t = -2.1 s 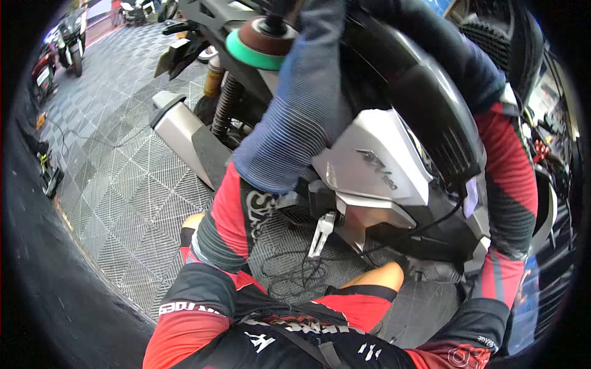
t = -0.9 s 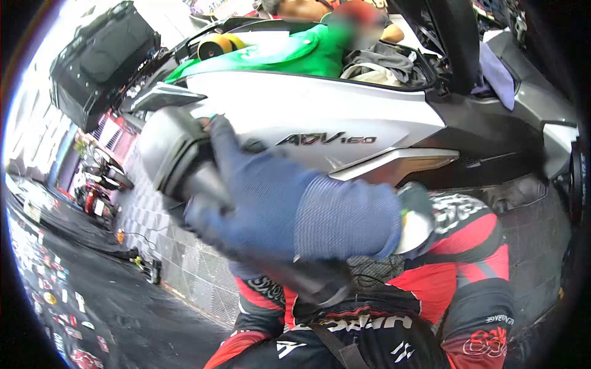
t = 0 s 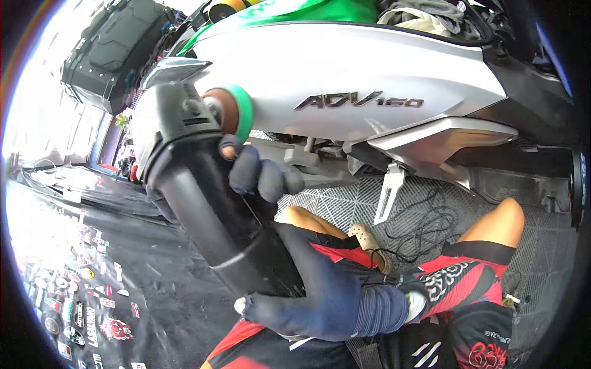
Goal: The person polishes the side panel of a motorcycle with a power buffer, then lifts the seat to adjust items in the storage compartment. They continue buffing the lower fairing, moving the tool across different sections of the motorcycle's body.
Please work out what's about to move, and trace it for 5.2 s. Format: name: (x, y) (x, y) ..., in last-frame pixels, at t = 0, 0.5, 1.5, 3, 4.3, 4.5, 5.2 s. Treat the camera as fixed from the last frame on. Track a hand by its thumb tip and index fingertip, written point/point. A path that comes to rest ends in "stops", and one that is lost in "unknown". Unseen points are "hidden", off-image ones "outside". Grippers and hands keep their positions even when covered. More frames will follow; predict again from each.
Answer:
black power buffer with green pad: (203, 180) (219, 173) (221, 168) (183, 149) (547, 109) (520, 72) outside
left hand: (184, 139)/(212, 109) (210, 134)/(251, 104) unknown
right hand: (247, 296)/(252, 237) (281, 315)/(273, 232) (249, 294)/(264, 244) (198, 310)/(212, 209) unknown

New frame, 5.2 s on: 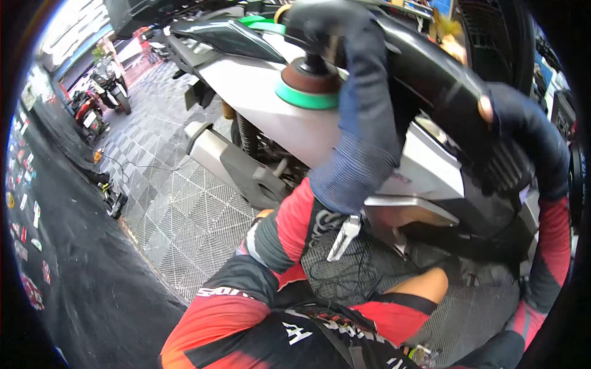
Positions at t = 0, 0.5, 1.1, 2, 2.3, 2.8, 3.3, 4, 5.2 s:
black power buffer with green pad: (397, 55) (466, 129) (495, 203) (471, 196) (480, 213) (433, 190) (464, 189) (376, 147) (376, 128)
left hand: (362, 51)/(374, 40) (483, 139)/(471, 104) (498, 210)/(503, 205) (477, 211)/(478, 199) (489, 226)/(490, 219) (428, 221)/(452, 178) (475, 205)/(479, 194) (388, 182)/(401, 158) (359, 181)/(410, 145)
right hand: (495, 116)/(468, 100) (517, 200)/(489, 178) (510, 259)/(496, 240) (480, 265)/(473, 221) (475, 276)/(473, 258) (441, 274)/(450, 212) (468, 268)/(461, 251) (402, 266)/(418, 174) (406, 262)/(452, 181)

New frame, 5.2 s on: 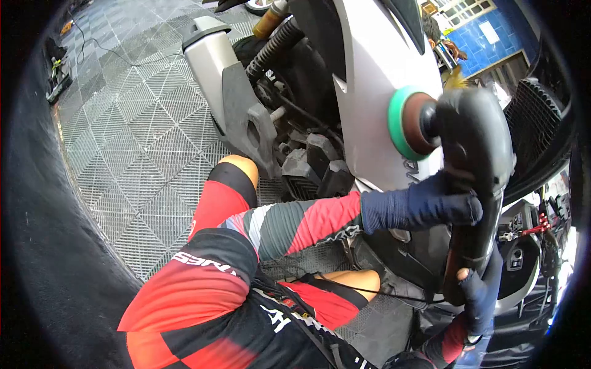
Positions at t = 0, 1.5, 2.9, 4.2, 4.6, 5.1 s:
black power buffer with green pad: (473, 171) (478, 127) (479, 163) (483, 224) (472, 185) (470, 125)
left hand: (480, 211)/(489, 198) (489, 150)/(494, 138) (494, 201)/(503, 181) (484, 269)/(491, 248) (480, 232)/(484, 196) (486, 176)/(484, 139)
right hand: (464, 270)/(472, 224) (488, 238)/(490, 192) (477, 264)/(476, 223) (453, 289)/(472, 257) (445, 244)/(479, 212) (444, 218)/(474, 181)

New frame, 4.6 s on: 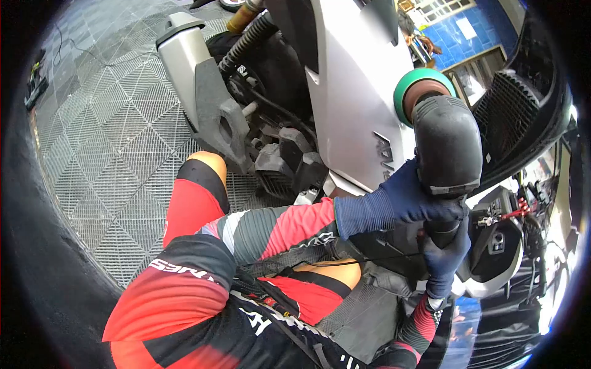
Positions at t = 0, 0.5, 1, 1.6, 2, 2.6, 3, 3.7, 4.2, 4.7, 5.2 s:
black power buffer with green pad: (448, 171) (445, 112) (430, 66) (455, 131) (462, 173) (471, 92) (468, 72) (470, 165) (440, 226) (447, 197) (435, 225)
left hand: (459, 215)/(461, 181) (463, 158)/(459, 124) (466, 100)/(456, 84) (479, 178)/(469, 158) (488, 205)/(482, 195) (493, 102)/(491, 102) outside/(475, 14) (493, 176)/(484, 167) (456, 234)/(448, 234) (465, 216)/(457, 210) (449, 243)/(444, 238)
right hand: (424, 230)/(457, 197) (422, 204)/(451, 167) (418, 181)/(454, 141) (425, 226)/(460, 197) (463, 254)/(451, 229) (493, 181)/(470, 172) (497, 120)/(462, 111) (474, 223)/(456, 202) (445, 267)/(428, 256) (442, 251)/(426, 227) (428, 271)/(413, 258)

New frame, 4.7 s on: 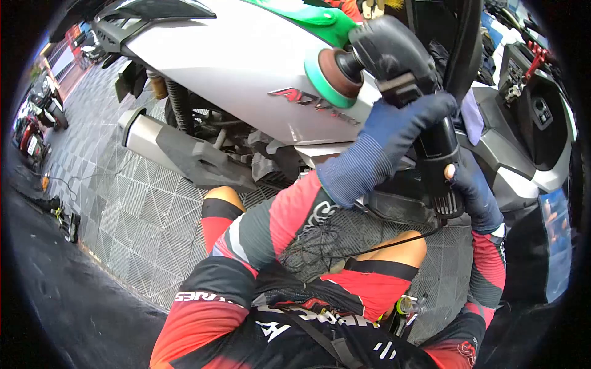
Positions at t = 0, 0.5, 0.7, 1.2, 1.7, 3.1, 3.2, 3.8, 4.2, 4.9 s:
black power buffer with green pad: (414, 92) (441, 134) (452, 146) (396, 72) (398, 65) (451, 188) (456, 190) (450, 182) (463, 174) (455, 165)
purple microfiber cloth: (471, 117) (471, 117) (471, 117) (471, 117) (471, 117) (471, 117) (471, 117) (468, 104) (464, 108) (464, 108)
left hand: (447, 100)/(442, 99) (466, 147)/(462, 143) (472, 158)/(467, 159) (432, 79)/(433, 73) (359, 2)/outside (462, 209)/(462, 200) (460, 212)/(458, 202) (468, 115)/(466, 111) (466, 189)/(454, 183) (470, 183)/(464, 176)
right hand: (450, 167)/(426, 144) (460, 197)/(443, 186) (465, 203)/(451, 200) (448, 151)/(421, 128) (455, 114)/(423, 66) (435, 223)/(454, 213) (436, 223)/(454, 215) (435, 217)/(450, 211) (436, 207)/(458, 200) (436, 206)/(456, 193)

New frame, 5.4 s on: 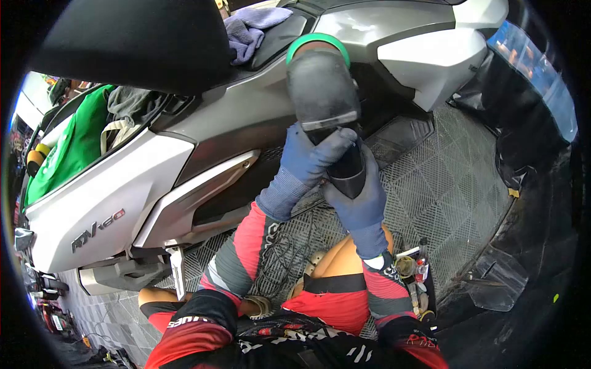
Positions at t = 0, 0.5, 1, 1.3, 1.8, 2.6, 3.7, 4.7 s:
black power buffer with green pad: (328, 111) (304, 105) (352, 132) (356, 135) (351, 140) (337, 133) (264, 169) (345, 133)
left hand: (356, 132)/(349, 115) (335, 125)/(323, 115) (374, 161)/(368, 142) (373, 167)/(370, 146) (368, 172)/(371, 140) (357, 167)/(362, 133) (274, 216)/(263, 173) (362, 171)/(355, 144)
right hand: (328, 182)/(367, 143) (308, 187)/(330, 144) (346, 194)/(369, 161) (349, 191)/(375, 160) (356, 191)/(383, 160) (349, 185)/(376, 153) (245, 228)/(250, 199) (307, 190)/(325, 156)

